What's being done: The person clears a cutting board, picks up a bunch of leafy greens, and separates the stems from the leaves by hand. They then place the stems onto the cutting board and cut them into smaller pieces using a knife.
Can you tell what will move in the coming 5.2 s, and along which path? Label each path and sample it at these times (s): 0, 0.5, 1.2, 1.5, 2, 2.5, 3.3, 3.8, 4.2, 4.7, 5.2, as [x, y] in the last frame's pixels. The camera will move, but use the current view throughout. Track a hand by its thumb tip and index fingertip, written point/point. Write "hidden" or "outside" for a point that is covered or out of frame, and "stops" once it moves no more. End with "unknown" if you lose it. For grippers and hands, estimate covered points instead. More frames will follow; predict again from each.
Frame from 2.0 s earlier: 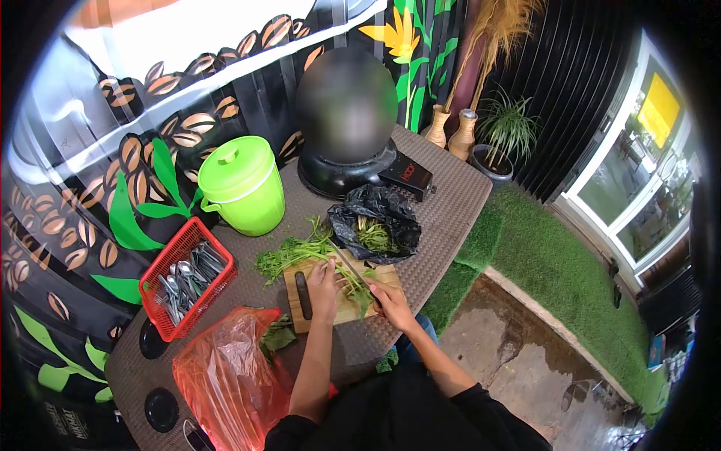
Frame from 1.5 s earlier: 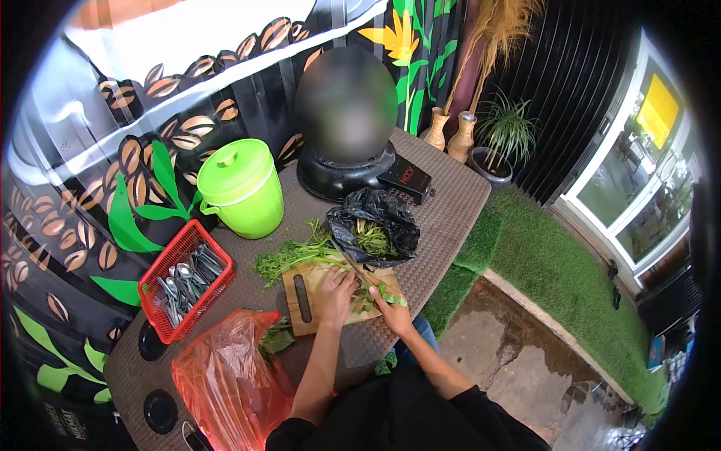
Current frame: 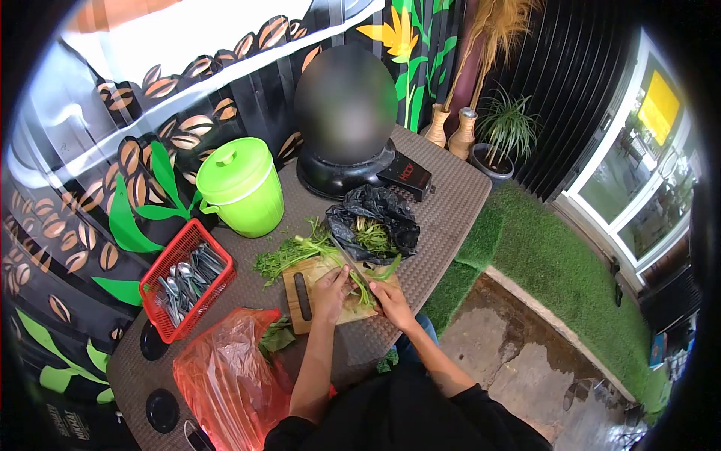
kitchen knife with black handle: [357, 272] [356, 272] [366, 271] [383, 260] [380, 252] [391, 259] [388, 272] [381, 265] [375, 261] [379, 263] [377, 266]
bunch of leafy green stalks: [347, 271] [341, 264] [328, 267] [329, 266] [345, 246] [364, 250] [359, 257] [352, 247] stops
left hand: [345, 265]/[350, 266] [350, 268]/[355, 267] [334, 265]/[337, 266] [337, 263]/[336, 265] [352, 254]/[349, 244] [369, 255]/[369, 245] [362, 252]/[361, 249] [356, 250]/[357, 241] [355, 248]/[355, 239] [367, 251]/[365, 239] [368, 257]/[364, 245]
right hand: [372, 281]/[362, 278] [369, 283]/[360, 285] [380, 268]/[377, 289] [395, 263]/[380, 273] [398, 263]/[384, 264] [410, 270]/[398, 265] [406, 280]/[389, 279] [398, 279]/[383, 277] [397, 278]/[385, 274] [392, 276]/[384, 263] [386, 275]/[381, 262]

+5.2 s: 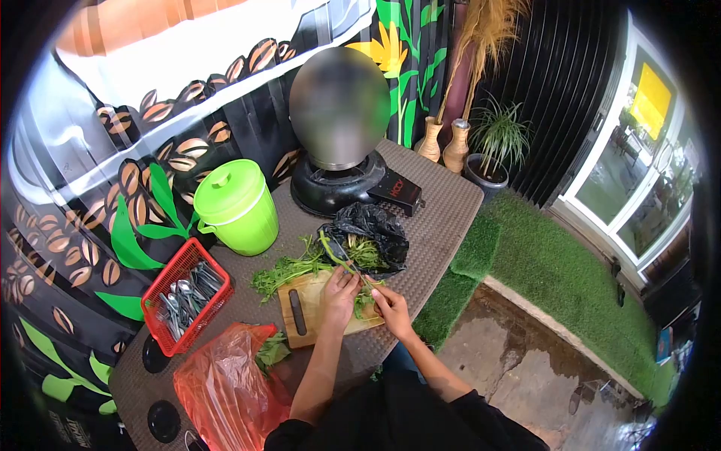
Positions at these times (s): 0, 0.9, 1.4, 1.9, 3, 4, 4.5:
bunch of leafy green stalks: [344, 265] [326, 268] [325, 264] [321, 266] [323, 270] [321, 269] [318, 270]
left hand: [356, 273]/[352, 261] [335, 272]/[326, 261] [341, 269]/[331, 266] [338, 270]/[327, 267] [346, 271]/[332, 270] stops
right hand: [373, 290]/[369, 277] [380, 282]/[369, 292] [373, 296]/[363, 291] [372, 294]/[366, 306] [377, 298]/[366, 289] [371, 302]/[359, 306] [372, 299]/[366, 285]

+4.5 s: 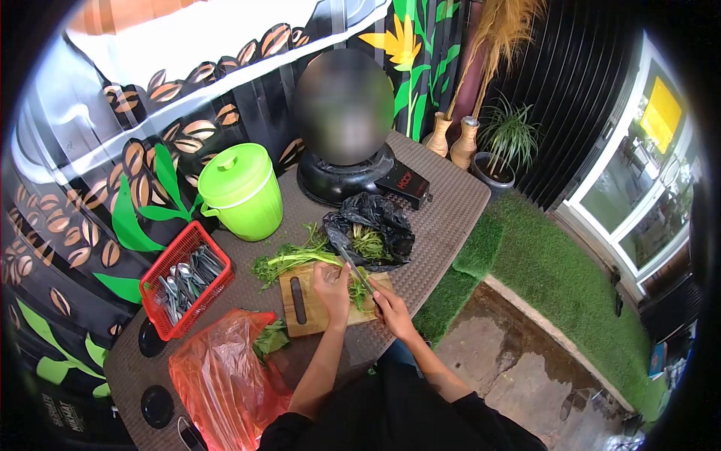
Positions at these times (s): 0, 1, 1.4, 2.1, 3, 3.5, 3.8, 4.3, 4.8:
kitchen knife with black handle: [363, 281] [364, 271] [356, 270] [362, 270] [361, 266] [357, 268] [363, 302] [378, 259] [368, 268]
bunch of leafy green stalks: [322, 258] [331, 271] [328, 272] [332, 275] [330, 273] [330, 275] [326, 268] [365, 266] [356, 273]
left hand: [347, 261]/[334, 262] [351, 267]/[344, 264] [346, 268]/[340, 265] [346, 269]/[340, 267] [349, 266]/[340, 263] [349, 268]/[339, 264] [343, 269]/[334, 260] [369, 301]/[365, 296] [343, 260]/[349, 260]
right hand: [376, 291]/[370, 276] [370, 280]/[369, 266] [365, 282]/[363, 268] [365, 286]/[365, 270] [368, 282]/[369, 265] [369, 285]/[373, 273] [367, 291]/[364, 307] [364, 279]/[368, 284] [360, 289]/[365, 288]

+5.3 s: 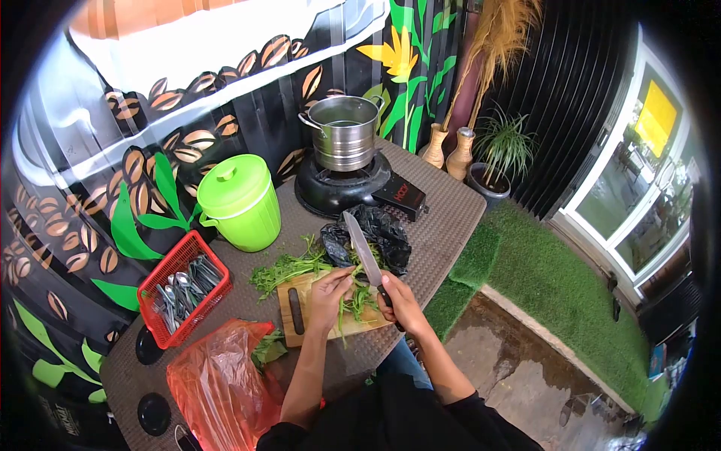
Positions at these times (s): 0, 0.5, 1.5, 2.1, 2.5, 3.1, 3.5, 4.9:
kitchen knife with black handle: [370, 264] [378, 266] [371, 272] [370, 275] [367, 278] [380, 276] [372, 278] [372, 280]
bunch of leafy green stalks: [356, 282] [359, 283] [361, 286] [365, 289] [375, 292] stops
left hand: [351, 277]/[353, 266] [352, 281]/[354, 270] [356, 282]/[347, 268] [362, 285]/[345, 274] [370, 288]/[354, 271] [369, 290]/[372, 280] [368, 291]/[370, 283] [367, 292]/[368, 285]
right hand: [387, 274]/[371, 272] [395, 275]/[382, 293] [393, 283]/[376, 290] [393, 291]/[375, 286] [391, 293]/[377, 285] [401, 292]/[386, 279] [395, 295]/[380, 292] [392, 298]/[380, 287]

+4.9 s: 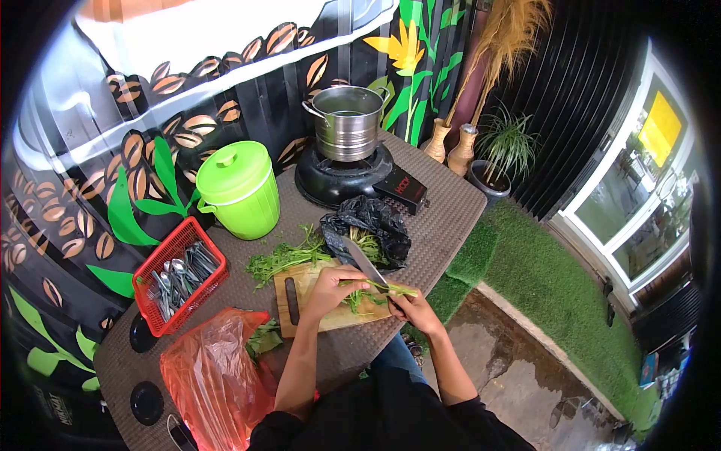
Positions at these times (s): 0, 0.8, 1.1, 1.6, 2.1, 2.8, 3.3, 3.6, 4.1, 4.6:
kitchen knife with black handle: [372, 272] [370, 278] [369, 278] [394, 269] [390, 270] [385, 272] stops
bunch of leafy green stalks: [379, 288] [383, 293] [384, 292] [389, 276] [386, 276] [390, 285] [389, 283] [391, 285] [394, 284] [397, 289]
left hand: [366, 285]/[367, 277] [370, 290]/[371, 286] [376, 290]/[375, 276] [367, 267]/[370, 264] [368, 268]/[371, 265] [377, 275]/[378, 272] [369, 272]/[370, 265] [372, 274]/[373, 268] [367, 271]/[370, 268] [376, 280]/[376, 274]
right hand: [391, 292]/[379, 279] [390, 298]/[379, 290] [388, 297]/[377, 285] [402, 283]/[397, 296] [399, 285]/[387, 278] [394, 290]/[383, 277] [395, 288]/[383, 279] [393, 289]/[381, 280] [398, 286]/[385, 285] [393, 288]/[381, 289]

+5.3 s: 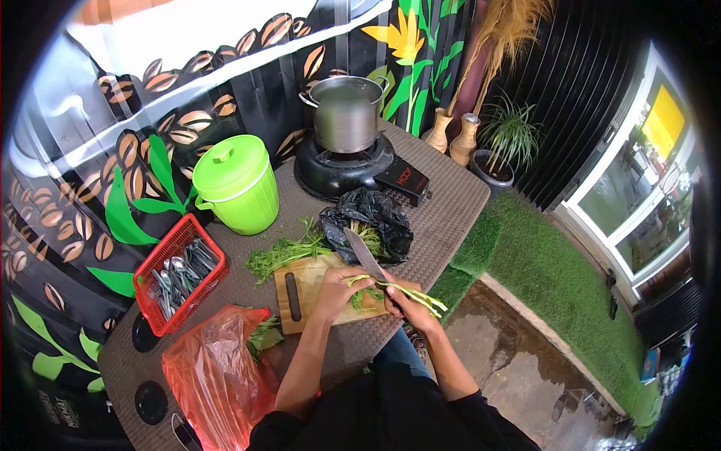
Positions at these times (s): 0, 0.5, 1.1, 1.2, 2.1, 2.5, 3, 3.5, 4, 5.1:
kitchen knife with black handle: [373, 268] [372, 264] [355, 271] [351, 270] [349, 288] [380, 266] [403, 227] [396, 310] [391, 293] [357, 310]
bunch of leafy green stalks: [397, 288] [396, 284] [397, 288] [396, 287] [391, 315] hidden hidden hidden hidden hidden
small pile of cut green leaves: [364, 297] [364, 297] [364, 297] [364, 297] [364, 297] [364, 297] [364, 297] [364, 297] [364, 297] [325, 276]
left hand: [372, 279]/[373, 275] [364, 276]/[365, 270] [361, 283]/[361, 275] [358, 282]/[359, 273] [300, 267]/[297, 265] [346, 276]/[343, 266] [330, 278]/[330, 273] [320, 273]/[319, 269] [340, 289]/[338, 284] [309, 265]/[306, 261]
right hand: [387, 286]/[379, 266] [386, 283]/[373, 268] [375, 285]/[362, 272] [371, 284]/[358, 271] [363, 291]/[364, 301] [383, 279]/[388, 270] [406, 244]/[414, 239] [402, 317]/[410, 310] [398, 309]/[406, 305] [368, 327]/[374, 319]

